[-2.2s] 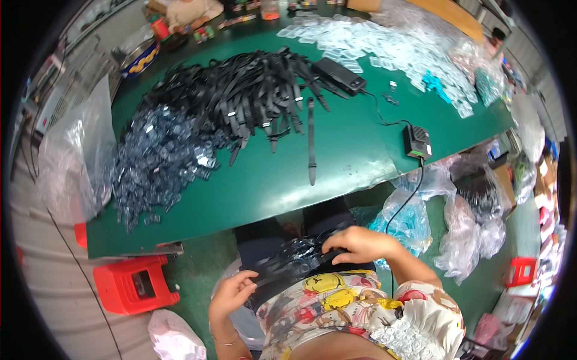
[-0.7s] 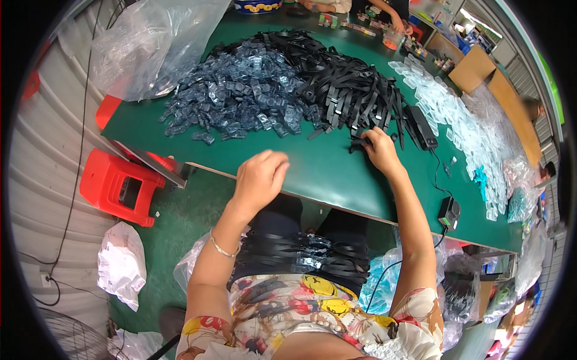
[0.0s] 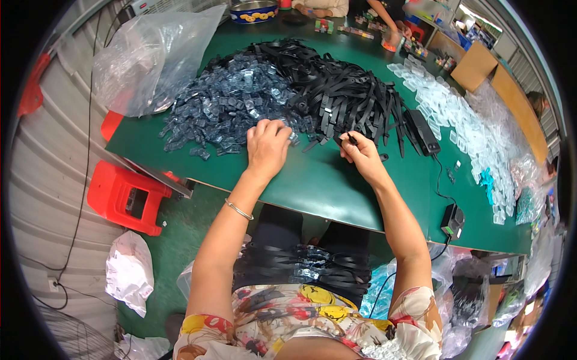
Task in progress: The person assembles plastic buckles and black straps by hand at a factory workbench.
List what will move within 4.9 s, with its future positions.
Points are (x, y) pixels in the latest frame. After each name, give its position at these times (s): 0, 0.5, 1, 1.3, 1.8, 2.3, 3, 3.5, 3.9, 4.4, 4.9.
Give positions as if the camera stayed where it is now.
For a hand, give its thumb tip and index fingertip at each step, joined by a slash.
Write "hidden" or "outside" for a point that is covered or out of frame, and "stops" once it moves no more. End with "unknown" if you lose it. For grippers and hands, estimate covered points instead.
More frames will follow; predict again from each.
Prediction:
black rubber strap: (353, 146) (349, 149) (348, 159) (346, 160) (343, 160) (343, 159) (336, 164) (341, 158) (341, 163) stops
translucent blue buckle: hidden (310, 132) (323, 159) (321, 160) (320, 160) (322, 161) (319, 165) (320, 164) (320, 166) (321, 168) hidden
left hand: (288, 142)/(290, 131) (305, 134)/(307, 131) (317, 151)/(325, 160) (312, 149)/(323, 161) (311, 149)/(323, 160) (311, 149)/(323, 161) (322, 156)/(322, 160) (315, 158)/(322, 156) (312, 152)/(318, 155) (317, 163)/(316, 167) (322, 161)/(322, 161)
right hand: (344, 141)/(340, 142) (341, 146)/(336, 146) (333, 156)/(330, 157) (331, 157)/(328, 158) (330, 157)/(326, 159) (331, 155)/(327, 156) (331, 161)/(336, 161) (341, 150)/(334, 158) (329, 170)/(325, 161) (330, 170)/(326, 163) (341, 151)/(340, 147)

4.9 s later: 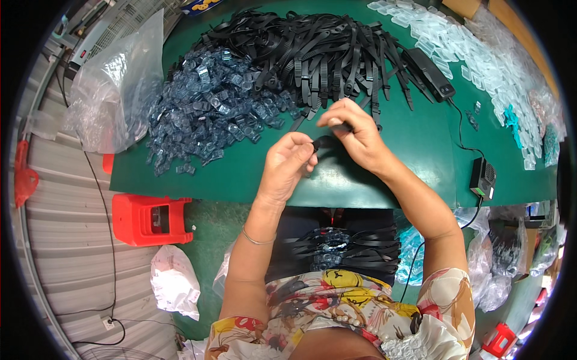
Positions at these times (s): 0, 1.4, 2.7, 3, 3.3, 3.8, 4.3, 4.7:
black rubber strap: (332, 139) (346, 142) (347, 124) (354, 122) (359, 122) (358, 123) (359, 123) (362, 126)
translucent blue buckle: hidden hidden (320, 129) (331, 120) (330, 122) (328, 119) (330, 123) (330, 124)
left hand: (308, 145)/(311, 143) (332, 144)/(334, 156) (318, 104)/(339, 126) (328, 115)/(334, 128) (325, 114)/(331, 128) (321, 115)/(327, 127) (323, 118)/(327, 130) (323, 117)/(331, 127)
right hand: (329, 126)/(326, 122) (333, 135)/(345, 150) (333, 132)/(330, 111) (338, 122)/(335, 110) stops

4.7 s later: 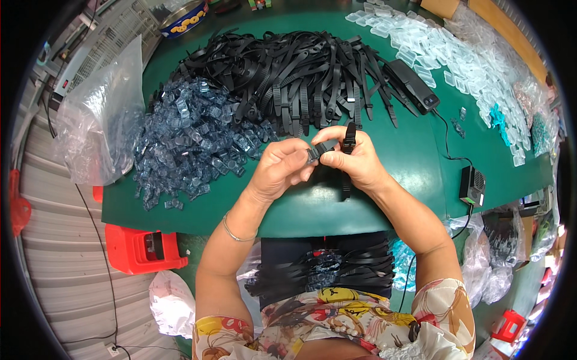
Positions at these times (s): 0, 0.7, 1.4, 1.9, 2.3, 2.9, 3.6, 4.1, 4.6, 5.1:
black rubber strap: (344, 155) (333, 177) (327, 185) (328, 184) stops
translucent blue buckle: hidden (285, 142) (284, 132) (286, 132) (304, 139) (307, 145) stops
left hand: (303, 150)/(313, 158) (273, 132)/(282, 124) (291, 130)/(299, 136) (296, 136)/(296, 141) (292, 130)/(303, 132) (295, 133)/(305, 139) (297, 137)/(303, 144) (295, 134)/(306, 139) (298, 135)/(308, 142) (292, 135)/(303, 141)
right hand: (321, 157)/(315, 140) (307, 163)/(301, 158) (309, 159)/(310, 154) (315, 152)/(310, 150) (324, 137)/(312, 136) (317, 150)/(318, 145) (314, 158)/(314, 149) (319, 154)/(319, 145) (318, 155)/(317, 147) (319, 152)/(322, 145)

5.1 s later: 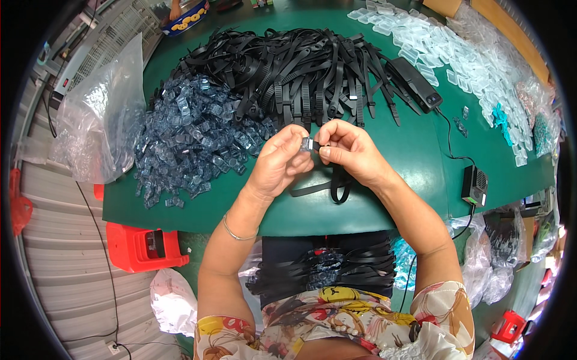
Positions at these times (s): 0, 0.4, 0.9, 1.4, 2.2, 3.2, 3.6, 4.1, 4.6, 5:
translucent blue buckle: (307, 144) (308, 145) (314, 146) (312, 144) (311, 144) (314, 147) (313, 142) (311, 146) (308, 156) hidden
left hand: (294, 133)/(306, 139) (294, 131)/(308, 140) (305, 133)/(313, 140) (299, 132)/(310, 142) (299, 132)/(310, 142) (304, 135)/(312, 142) (308, 138)/(310, 142) (303, 137)/(308, 136) (308, 144)/(306, 146) (313, 148)/(306, 138)

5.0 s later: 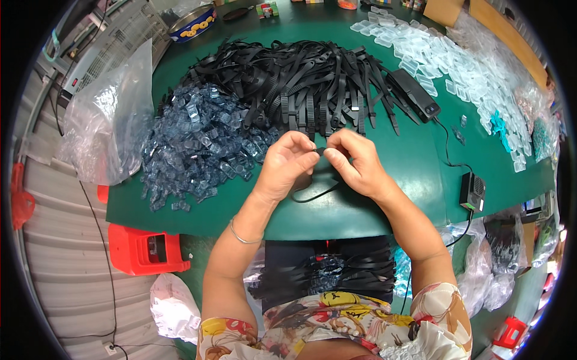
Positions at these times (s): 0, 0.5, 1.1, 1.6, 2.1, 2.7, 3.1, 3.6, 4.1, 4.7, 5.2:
black rubber strap: (332, 187) (333, 189) (323, 190) (334, 192) (329, 194) stops
translucent blue buckle: hidden hidden hidden (321, 157) (318, 162) (305, 181) (302, 165) hidden hidden hidden hidden
black rubber strap: hidden hidden hidden hidden hidden hidden hidden (328, 142) (319, 132) (316, 132) (325, 149)
left hand: (317, 156)/(310, 147) (324, 164)/(319, 161) (308, 172)/(312, 184) (315, 151)/(322, 164) (309, 155)/(320, 170) (303, 145)/(302, 143) (288, 143)/(287, 135) (311, 142)/(308, 123) (314, 142)/(314, 126) (319, 137)/(311, 124) (319, 153)/(318, 146)
right hand: (327, 154)/(331, 149) (327, 156)/(334, 174) (335, 172)/(342, 184) (325, 165)/(321, 148) (329, 167)/(320, 152) (324, 176)/(321, 170) (342, 144)/(331, 136) (340, 146)/(331, 142) (335, 139)/(323, 128) (327, 143)/(318, 132) (333, 153)/(323, 141)

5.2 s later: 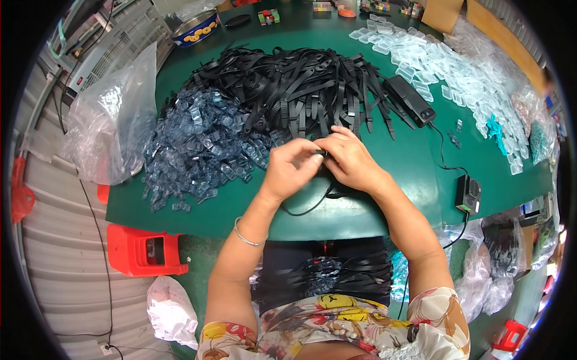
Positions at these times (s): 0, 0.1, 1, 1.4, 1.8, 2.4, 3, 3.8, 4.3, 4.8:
black rubber strap: (322, 153) (321, 153) (331, 139) (330, 138) (328, 142) (326, 146) (324, 154) stops
translucent blue buckle: hidden hidden (282, 142) (304, 140) (303, 144) (296, 151) (298, 155) (294, 154) stops
left hand: (316, 156)/(315, 150) (299, 143)/(298, 138) (278, 146)/(280, 139) (302, 146)/(307, 142) (298, 147)/(299, 142) (289, 136)/(300, 141) (291, 142)/(298, 144) (289, 138)/(296, 142) (288, 138)/(295, 143) (285, 143)/(294, 141)
right hand: (329, 157)/(320, 145) (329, 155)/(320, 145) (326, 144)/(318, 142) (326, 143)/(314, 144) (326, 144)/(320, 147) (326, 147)/(321, 156) (319, 156)/(317, 166) stops

